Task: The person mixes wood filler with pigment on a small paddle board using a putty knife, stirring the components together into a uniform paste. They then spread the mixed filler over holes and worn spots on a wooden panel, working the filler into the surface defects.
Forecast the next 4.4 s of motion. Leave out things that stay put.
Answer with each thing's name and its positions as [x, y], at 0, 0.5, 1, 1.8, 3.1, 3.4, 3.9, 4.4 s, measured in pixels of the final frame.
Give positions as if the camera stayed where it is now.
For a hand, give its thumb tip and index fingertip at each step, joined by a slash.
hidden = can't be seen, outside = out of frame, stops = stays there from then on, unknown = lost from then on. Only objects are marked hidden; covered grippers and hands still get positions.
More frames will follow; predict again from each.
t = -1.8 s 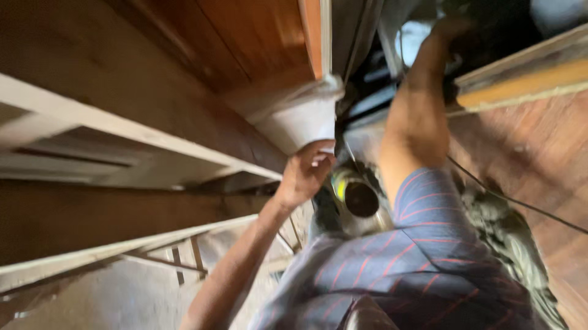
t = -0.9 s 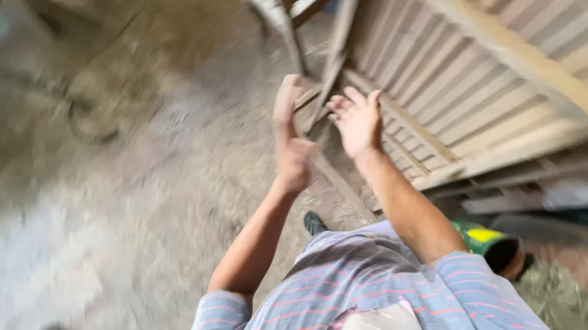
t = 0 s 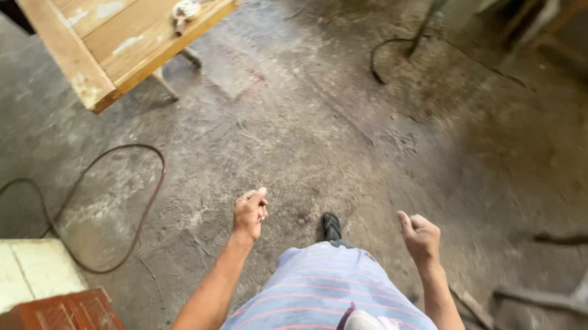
round wooden paddle board with filler: [186, 11] [186, 11] [186, 11] [191, 14] [199, 16] stops
narrow metal putty knife: hidden outside outside [210, 7] [217, 14] [219, 18] [224, 19] [221, 14]
left hand: [266, 187]/[267, 199] [245, 138]/[240, 132] [196, 78]/[185, 76] [197, 39]/[190, 37] [203, 39]/[200, 37] stops
right hand: [399, 216]/[406, 224] [308, 105]/[306, 98] [236, 37]/[232, 28] [219, 4]/[211, 1] [224, 10]/[216, 12] [226, 14]/[219, 16] stops

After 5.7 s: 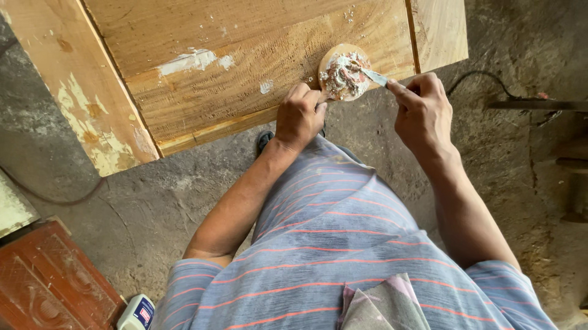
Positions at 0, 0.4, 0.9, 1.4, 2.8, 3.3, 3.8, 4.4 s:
round wooden paddle board with filler: [345, 73] [345, 73] [344, 71] [345, 71] [348, 76] [346, 106] [426, 143] [461, 182]
narrow metal putty knife: [379, 80] [377, 85] [369, 82] [376, 79] [379, 71] [387, 119] [446, 168] [472, 215]
left hand: [325, 105]/[321, 99] [325, 105]/[320, 99] [324, 102]/[320, 98] [325, 103]/[319, 98] [324, 103]/[318, 101] [340, 138]/[339, 145] [408, 165]/[401, 175] [441, 200]/[434, 208]
right hand: [396, 97]/[382, 89] [394, 99]/[378, 89] [388, 95]/[374, 85] [394, 89]/[388, 75] [397, 77]/[380, 75] [398, 134]/[395, 120] [446, 185]/[447, 171] [483, 223]/[484, 216]

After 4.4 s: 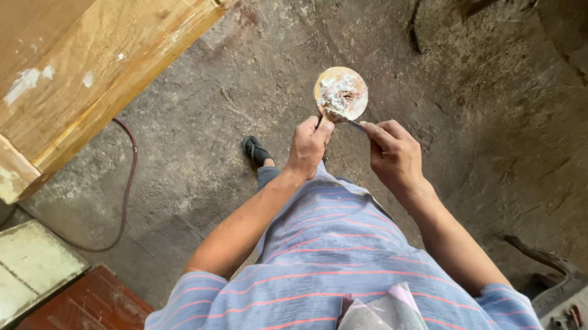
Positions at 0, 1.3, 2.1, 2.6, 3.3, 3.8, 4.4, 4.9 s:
round wooden paddle board with filler: [341, 94] [360, 105] [370, 120] [370, 119] [368, 107] [370, 110] [377, 116] [373, 103]
narrow metal putty knife: [356, 125] [395, 115] [410, 116] [395, 123] [395, 122] [399, 120] [403, 123] [395, 127]
left hand: [330, 123]/[326, 135] [346, 136]/[343, 145] [347, 143]/[342, 153] [346, 142]/[341, 150] [350, 134]/[346, 143] [353, 135]/[348, 144] [355, 142]/[351, 151] [363, 132]/[359, 142]
right hand: [377, 130]/[368, 120] [404, 126]/[403, 114] [435, 121]/[423, 118] [414, 129]/[397, 125] [409, 130]/[404, 120] [412, 133]/[400, 126] [423, 130]/[418, 123] [410, 139]/[409, 127]

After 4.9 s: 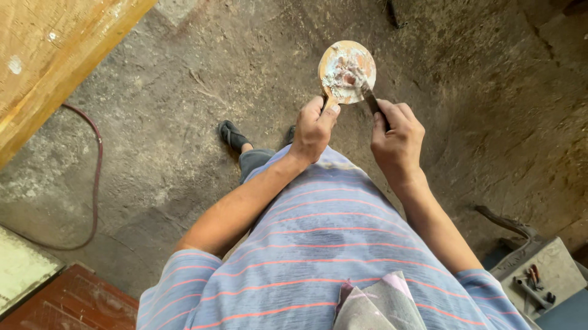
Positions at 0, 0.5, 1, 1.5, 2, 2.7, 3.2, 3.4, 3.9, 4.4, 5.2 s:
round wooden paddle board with filler: [347, 73] [346, 78] [303, 70] [260, 59] [252, 44] [243, 53] [237, 47] [236, 48] [240, 49] [258, 43] [275, 81]
narrow metal putty knife: [370, 99] [379, 93] [338, 80] [304, 63] [274, 58] [268, 57] [271, 60] [262, 82] [276, 73] [282, 68] [288, 64]
left hand: [337, 106]/[334, 117] [329, 107]/[325, 117] [288, 104]/[287, 115] [244, 93]/[243, 104] [239, 79]/[240, 90] [228, 87]/[224, 98] [224, 79]/[223, 93] [223, 80]/[222, 91] [229, 81]/[229, 95] [250, 79]/[254, 91] [248, 101]/[249, 110]
right hand: [385, 111]/[384, 98] [400, 104]/[384, 94] [358, 90]/[344, 84] [319, 81]/[310, 71] [285, 80]/[277, 63] [285, 64]/[276, 51] [284, 75]/[272, 67] [286, 85]/[275, 78] [291, 82]/[289, 75] [292, 89]/[286, 74] [304, 67]/[293, 56]

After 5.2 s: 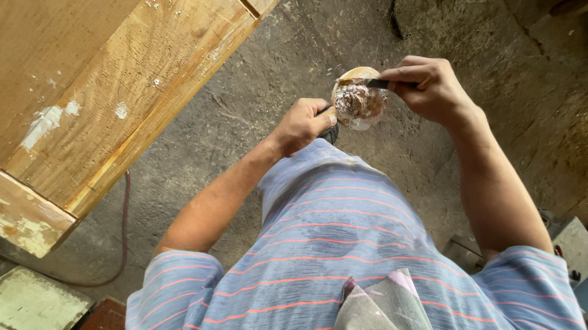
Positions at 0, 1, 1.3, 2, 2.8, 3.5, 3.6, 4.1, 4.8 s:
round wooden paddle board with filler: [359, 98] [338, 70] [337, 66] [261, 49] [237, 47] [236, 48] stops
narrow metal putty knife: [374, 83] [367, 83] [377, 74] [292, 54] [254, 51] [254, 46] [256, 50] [267, 55] [255, 47]
left hand: [334, 118]/[332, 126] [323, 100]/[323, 109] [325, 100]/[325, 108] [260, 85]/[266, 94] [239, 80]/[248, 88] [238, 81]/[245, 91] [236, 83]/[242, 92] [235, 81]/[242, 87] [231, 78]/[238, 87]
right hand: [388, 84]/[381, 76] [385, 88]/[378, 82] [387, 91]/[382, 80] [327, 61]/[303, 52] [283, 47]/[261, 49] [285, 47]/[267, 46] [285, 49]/[266, 48] [279, 61]/[268, 55] [280, 44]/[265, 50]

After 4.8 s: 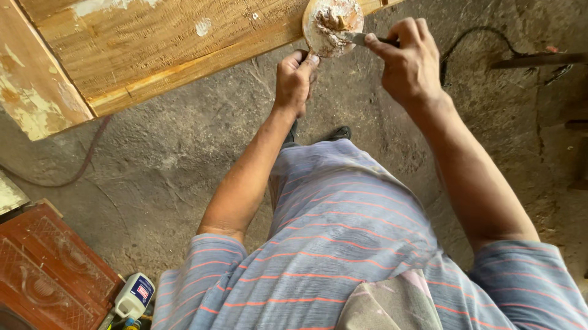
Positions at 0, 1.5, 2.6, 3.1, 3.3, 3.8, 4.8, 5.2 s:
round wooden paddle board with filler: [333, 27] [337, 23] [329, 12] [318, 2] outside outside outside outside
narrow metal putty knife: [359, 39] [354, 44] outside outside outside [354, 1] [357, 2] outside
left hand: [315, 55]/[316, 67] [326, 55]/[325, 73] [311, 44]/[309, 62] [310, 37]/[318, 46] [310, 31]/[319, 41] [310, 32]/[316, 44] [312, 27]/[312, 40] [317, 27]/[314, 37]
right hand: [385, 49]/[368, 46] [379, 63]/[366, 49] outside outside outside [375, 0]/outside [385, 9]/[369, 2] [387, 2]/outside

